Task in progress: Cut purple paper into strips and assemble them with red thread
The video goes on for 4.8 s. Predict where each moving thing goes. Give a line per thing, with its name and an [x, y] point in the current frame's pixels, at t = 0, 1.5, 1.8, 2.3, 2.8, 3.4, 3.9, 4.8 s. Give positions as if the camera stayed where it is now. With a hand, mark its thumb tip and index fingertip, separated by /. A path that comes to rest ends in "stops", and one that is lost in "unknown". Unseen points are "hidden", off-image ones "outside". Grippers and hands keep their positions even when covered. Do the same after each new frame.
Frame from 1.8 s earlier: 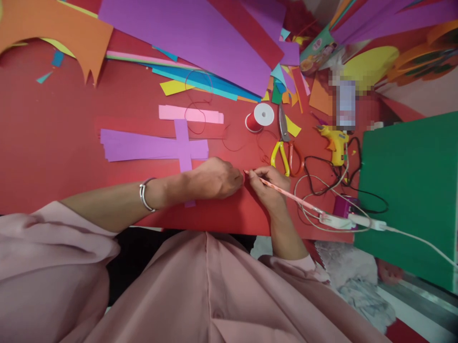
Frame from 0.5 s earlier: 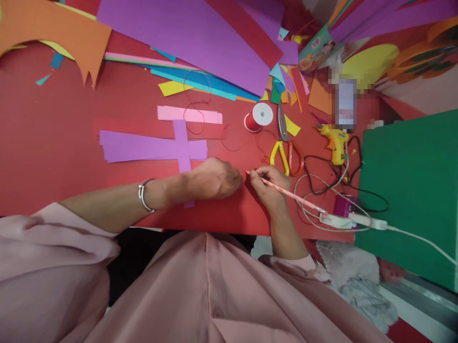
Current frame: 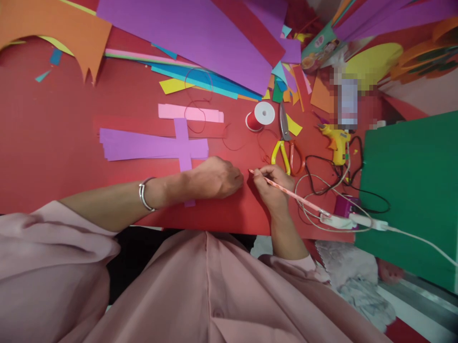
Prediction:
right hand: [255, 169]/[257, 177] [254, 171]/[256, 177] [253, 170]/[255, 176] [253, 172]/[254, 178] [255, 173]/[258, 181] [254, 173]/[256, 180] [254, 171]/[255, 178] [270, 167]/[267, 161]

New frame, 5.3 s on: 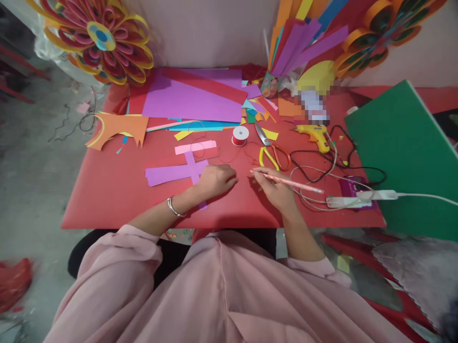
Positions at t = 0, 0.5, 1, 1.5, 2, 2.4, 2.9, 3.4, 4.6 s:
pink patterned pencil: [286, 182] [276, 183] [265, 182] [261, 182] [264, 181] [264, 181] [261, 182] [251, 185] [264, 192]
left hand: [236, 178]/[232, 179] [238, 176]/[236, 176] [238, 176]/[236, 173] [238, 176]/[236, 176] [238, 176]/[236, 174] [239, 176]/[236, 175] [235, 175]/[237, 176] [235, 176]/[237, 175] [233, 177]/[240, 173]
right hand: [255, 172]/[252, 171] [255, 168]/[250, 165] [247, 171]/[242, 170] [245, 170]/[241, 169] [247, 167]/[243, 164] [246, 166]/[242, 165] [245, 172]/[240, 168] [244, 178]/[240, 176] [249, 178]/[247, 178]

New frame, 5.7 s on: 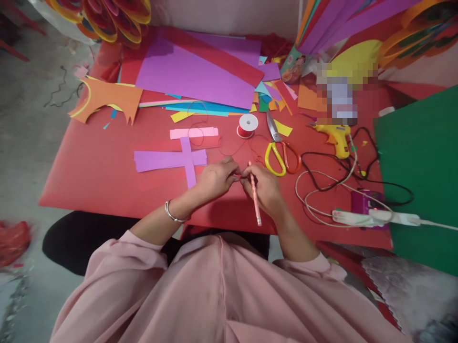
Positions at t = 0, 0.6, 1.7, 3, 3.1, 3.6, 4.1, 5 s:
pink patterned pencil: [255, 193] [255, 196] [266, 197] [263, 192] [264, 192] [283, 194] [278, 193] [259, 188]
red paper strip: [240, 175] [245, 177] [251, 172] [241, 175] [241, 174] [242, 176] [241, 176] [239, 170]
left hand: [236, 176]/[238, 176] [242, 180]/[240, 181] [249, 173]/[247, 170] [234, 181]/[234, 186] [234, 182]/[233, 185] [233, 179]/[234, 182] [234, 181]/[233, 184] [234, 178]/[234, 178]
right hand: [243, 180]/[242, 179] [249, 181]/[246, 181] [259, 181]/[252, 188] [247, 176]/[249, 179] [247, 176]/[248, 178] [252, 177]/[251, 178] [247, 176]/[250, 180] [245, 171]/[240, 167]

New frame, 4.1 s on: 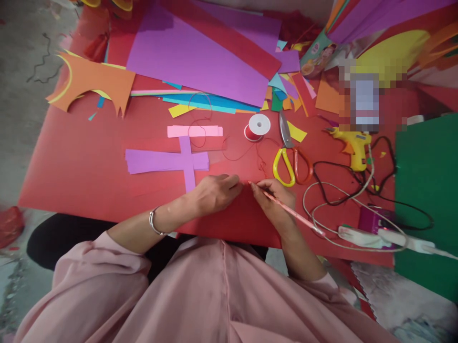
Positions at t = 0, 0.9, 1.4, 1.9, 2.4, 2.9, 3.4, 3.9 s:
pink patterned pencil: [286, 209] [266, 202] [271, 190] [283, 199] [294, 199] [284, 204] [273, 208] [291, 219]
red paper strip: [245, 184] [244, 178] [247, 163] [254, 170] [261, 175] [258, 179] [259, 187] [259, 187]
left hand: [238, 190]/[235, 192] [238, 187]/[237, 185] [244, 168]/[241, 164] [243, 169]/[243, 170] [257, 173]/[258, 179] [252, 175]/[254, 179] [251, 190]/[255, 189] [249, 189]/[250, 190]
right hand: [252, 185]/[255, 189] [251, 182]/[245, 176] [258, 169]/[255, 164] [267, 174]/[263, 171] [263, 175]/[262, 174] [261, 183]/[264, 184] [264, 185]/[264, 190] [272, 191]/[261, 186]

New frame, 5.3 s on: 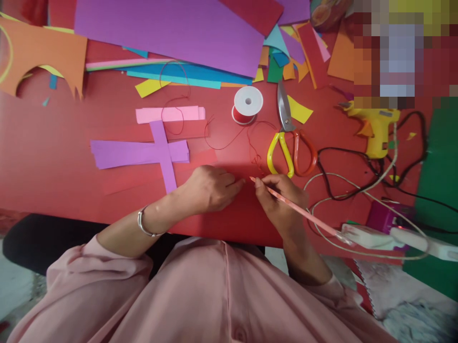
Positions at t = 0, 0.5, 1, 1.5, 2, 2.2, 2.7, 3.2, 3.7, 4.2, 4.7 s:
pink patterned pencil: [299, 210] [307, 211] [277, 139] [275, 104] [289, 101] stops
red paper strip: [248, 184] [249, 184] [246, 185] [244, 181] [238, 165] [239, 169] [243, 167] [255, 176] [255, 183] [246, 191] [238, 199]
red thread: [253, 150] [253, 150] [253, 150] [253, 150] [253, 150] [253, 150] [253, 150] [263, 159] [266, 158] [266, 156] [265, 164]
left hand: [237, 188]/[239, 186] [236, 188]/[240, 186] [234, 186]/[234, 186] [235, 183]/[233, 184] [226, 164]/[226, 168] [228, 167]/[229, 169] [232, 165]/[232, 173] [266, 157]/[253, 175] [259, 178]/[255, 181] [249, 187]/[249, 190] [241, 197]/[241, 191]
right hand: [257, 180]/[260, 187] [265, 181]/[267, 180] [256, 147]/[270, 171] [261, 120]/[270, 129] [252, 169]/[250, 167] [254, 176]/[252, 170] [262, 165]/[260, 166] [263, 180]/[259, 184] [257, 161]/[253, 182] [253, 167]/[249, 168] [246, 173]/[245, 181]

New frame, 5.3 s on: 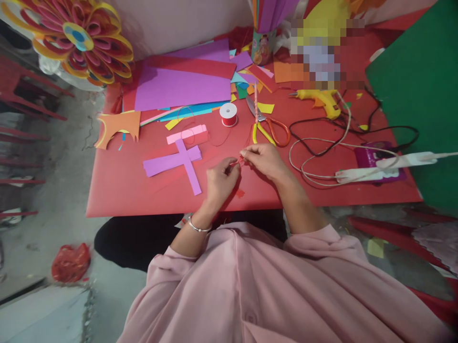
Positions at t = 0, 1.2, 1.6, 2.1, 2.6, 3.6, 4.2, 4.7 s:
red thread: [248, 140] [244, 145] stops
left hand: [237, 166]/[240, 164] [234, 169]/[236, 173] [234, 168]/[235, 171] [233, 168]/[235, 170] [234, 168]/[235, 171] [233, 168]/[236, 168] stops
right hand: [240, 151]/[243, 161] [247, 159]/[246, 161] [250, 159]/[245, 157] [247, 164]/[245, 164] [246, 167]/[245, 169] [244, 169]/[241, 165] stops

